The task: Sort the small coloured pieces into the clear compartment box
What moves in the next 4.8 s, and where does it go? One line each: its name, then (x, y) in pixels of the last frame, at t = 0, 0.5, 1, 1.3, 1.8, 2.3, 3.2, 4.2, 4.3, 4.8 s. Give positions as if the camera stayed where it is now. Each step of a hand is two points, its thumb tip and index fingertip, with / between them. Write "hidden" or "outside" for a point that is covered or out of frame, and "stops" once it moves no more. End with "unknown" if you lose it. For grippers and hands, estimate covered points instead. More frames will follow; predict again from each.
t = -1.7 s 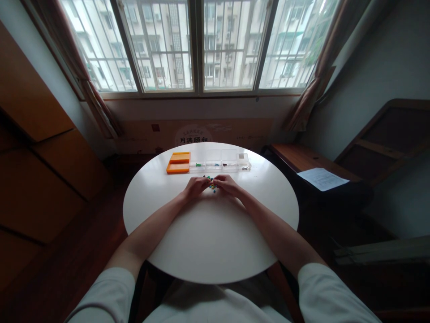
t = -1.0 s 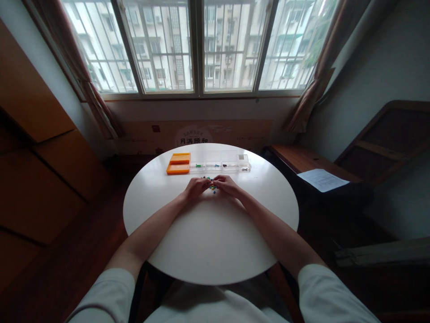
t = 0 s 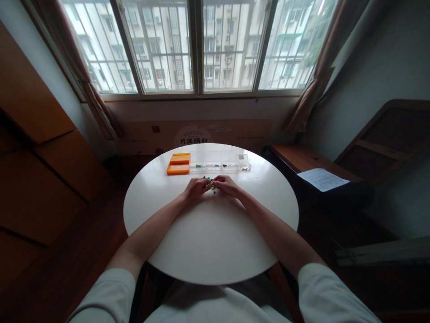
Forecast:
small dark red piece: hidden hidden hidden hidden hidden (212, 181) (243, 169) (241, 171) (241, 171) hidden
left hand: (212, 185)/(212, 185) (212, 185)/(211, 184) (212, 185)/(211, 183) (212, 185)/(212, 184) (212, 184)/(212, 183) (212, 184)/(212, 183) (212, 184)/(213, 183) (207, 179)/(208, 178) stops
right hand: (212, 182)/(213, 183) (212, 182)/(212, 182) (212, 182)/(213, 182) (212, 182)/(212, 183) (212, 182)/(212, 182) (212, 182)/(212, 183) (249, 165)/(251, 166) (245, 168)/(243, 165) (244, 168)/(242, 166) (222, 175)/(220, 174)

